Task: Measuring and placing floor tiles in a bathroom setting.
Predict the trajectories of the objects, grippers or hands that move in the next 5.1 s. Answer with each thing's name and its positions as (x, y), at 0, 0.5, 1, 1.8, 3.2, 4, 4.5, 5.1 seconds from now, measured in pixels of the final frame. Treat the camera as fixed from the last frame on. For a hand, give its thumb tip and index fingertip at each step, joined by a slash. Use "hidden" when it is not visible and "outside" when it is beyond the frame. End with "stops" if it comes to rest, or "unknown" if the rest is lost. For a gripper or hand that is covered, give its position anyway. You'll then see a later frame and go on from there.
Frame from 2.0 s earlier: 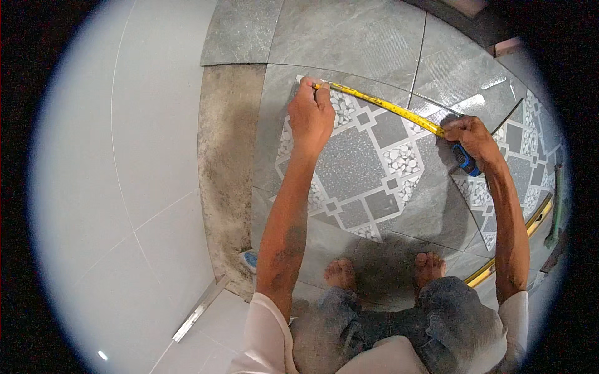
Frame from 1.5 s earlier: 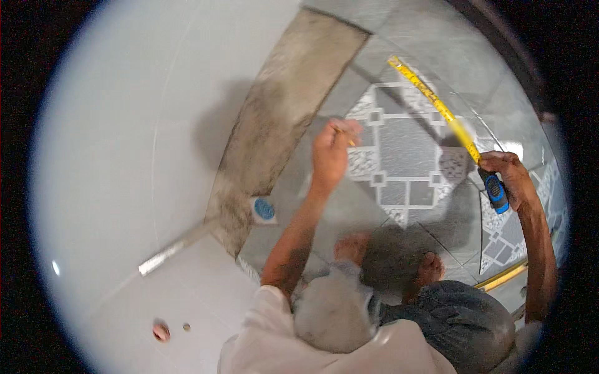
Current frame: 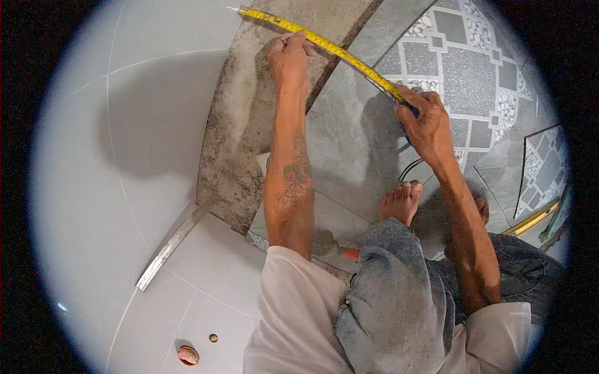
blue and black tape measure with yellow blade: (404, 105) (411, 117) (412, 119) (420, 120) (525, 153) (533, 119) (532, 124) (534, 117)
left hand: (303, 32)/(302, 37) (304, 36)/(308, 39) (305, 36)/(308, 40) (308, 32)/(312, 36) (457, 35)/(452, 36) (504, 70)/(500, 72) stops
right hand: (403, 110)/(404, 91) (405, 109)/(406, 90) (405, 109)/(409, 94) (403, 95)/(403, 93) (511, 136)/(503, 126) (523, 122)/(527, 107) (523, 126)/(524, 109) (527, 120)/(526, 103)

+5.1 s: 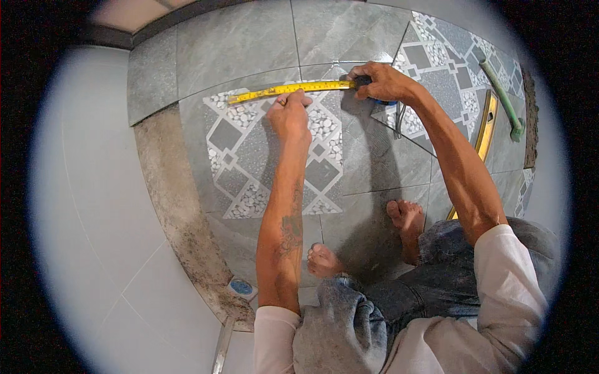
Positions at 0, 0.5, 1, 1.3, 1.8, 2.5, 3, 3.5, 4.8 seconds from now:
blue and black tape measure with yellow blade: (365, 84) (378, 95) (368, 98) (373, 95) (376, 94) (378, 93) (379, 95) (398, 85) (300, 289)
short yellow pencil: hidden hidden hidden hidden (212, 146) (220, 100) (222, 101) (223, 215) hidden
left hand: (300, 93)/(301, 97) (299, 90)/(301, 96) (271, 114)/(269, 116) (238, 151)/(240, 150) (201, 139)/(214, 132) (227, 93)/(226, 97) (230, 94)/(228, 97) (228, 208)/(236, 208) (240, 288)/(242, 287)
right hand: (360, 98)/(350, 81) (347, 88)/(340, 82) (346, 89)/(338, 83) (346, 84)/(341, 84) (363, 83)/(358, 82) (356, 88)/(350, 84) (357, 88)/(351, 84) (369, 74)/(362, 73) (285, 284)/(289, 279)

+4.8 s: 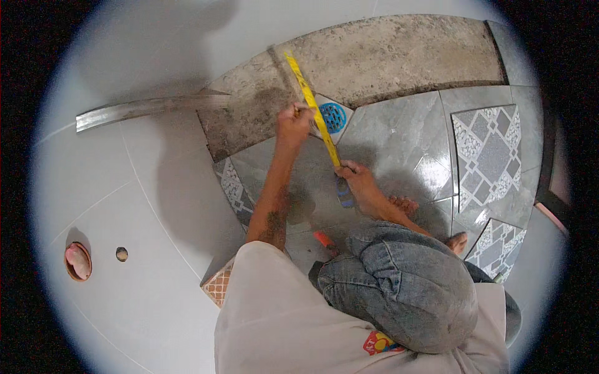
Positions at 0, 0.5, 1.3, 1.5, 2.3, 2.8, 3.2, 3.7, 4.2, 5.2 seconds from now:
blue and black tape measure with yellow blade: (343, 191) (362, 191) (376, 178) (375, 180) (373, 175) (377, 177) (373, 177) (374, 180) (374, 179) (437, 216)
left hand: (315, 112)/(313, 113) (327, 93)/(326, 95) (276, 100)/(274, 101) (256, 132)/(252, 132) (259, 128)/(251, 134) (259, 126)/(249, 132) (258, 128)/(251, 134) (255, 129)/(248, 137) (253, 130)/(246, 135) (302, 104)/(297, 100)
right hand: (337, 170)/(334, 170) (362, 168)/(360, 167) (377, 156)/(379, 155) (376, 156)/(376, 157) (376, 153)/(381, 152) (377, 152)/(378, 153) (377, 154)/(382, 154) (377, 156)/(380, 156) (378, 155)/(379, 155) (439, 188)/(433, 187)

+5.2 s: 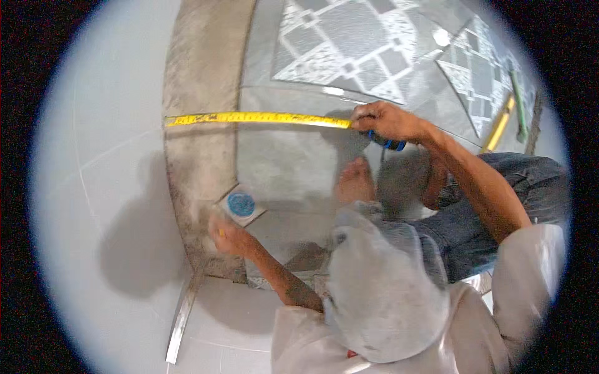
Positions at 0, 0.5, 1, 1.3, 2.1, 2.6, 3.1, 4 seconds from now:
blue and black tape measure with yellow blade: (386, 140) (448, 129) (451, 124) (451, 132) (453, 127) (454, 115) (438, 105) (446, 105)
short yellow pencil: (222, 232) (310, 95) (318, 89) (322, 87) (324, 88) (314, 69) (344, 100) (383, 151)
left hand: (221, 220)/(219, 218) (322, 82)/(321, 93) (330, 77)/(331, 89) (339, 75)/(337, 87) (341, 77)/(338, 85) (333, 63)/(331, 69) (343, 77)/(337, 81) (395, 151)/(392, 154)
right hand: (353, 126)/(352, 126) (423, 119)/(421, 117) (410, 107)/(407, 101) (404, 103)/(397, 96) (403, 98)/(395, 90) (404, 78)/(396, 71) (403, 69)/(396, 64) (402, 70)/(393, 62)

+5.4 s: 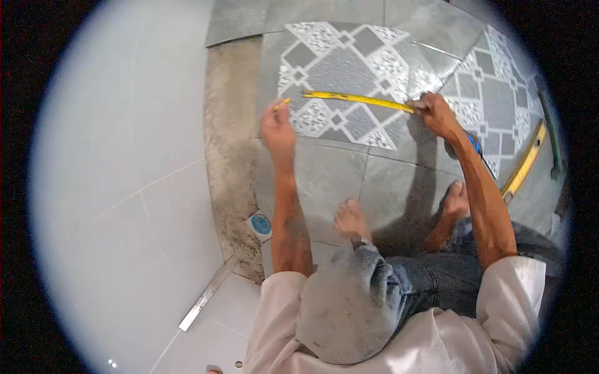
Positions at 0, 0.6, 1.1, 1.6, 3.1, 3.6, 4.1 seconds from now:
blue and black tape measure with yellow blade: (471, 146) (472, 143) (469, 144) (470, 144) (457, 149) stops
yellow spirit level: (524, 166) (524, 166) (524, 166) (524, 166) (509, 123) (429, 89) (360, 86)
grey and white patterned square tile: (342, 77) (342, 77) (342, 77) (342, 77) (339, 89) (334, 83) (334, 83)
left hand: (277, 106)/(281, 103) (294, 94)/(294, 94) (297, 93)/(294, 93) (290, 92)/(289, 95) (294, 141)/(279, 136) (277, 156)/(281, 153) (347, 185)/(338, 163)
right hand: (417, 110)/(410, 102) (417, 110)/(408, 103) (417, 110)/(409, 103) (417, 111)/(406, 103) (501, 90)/(522, 72) (409, 46)/(426, 41) (336, 34)/(356, 35)

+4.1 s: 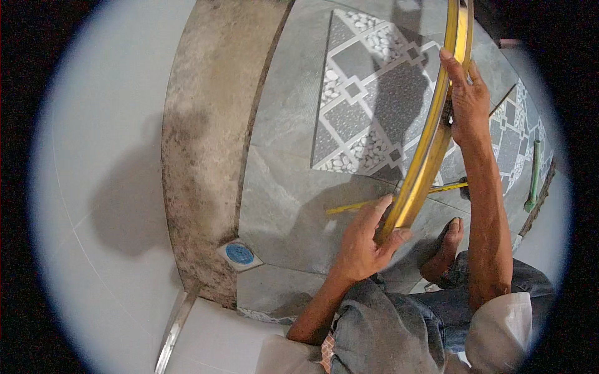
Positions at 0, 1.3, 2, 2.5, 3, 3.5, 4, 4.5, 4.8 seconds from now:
short yellow pencil: hidden hidden hidden hidden hidden hidden (341, 185) (365, 62) (356, 2)
yellow spirit level: (440, 122) (382, 94) (382, 95) (381, 94) (383, 93) (380, 94) stops
left hand: (400, 229)/(385, 199) (353, 193)/(346, 179) (352, 193)/(344, 181) (353, 193)/(346, 181) (354, 192)/(346, 179) (333, 202)/(324, 187) (344, 189)/(339, 182) (370, 64)/(366, 60) (365, 6)/(358, 8)
right hand: (446, 56)/(444, 59) (399, 49)/(401, 47) (401, 51)/(402, 48) (395, 50)/(401, 48) (396, 50)/(401, 47) (393, 51)/(400, 48) (391, 51)/(398, 47) stops

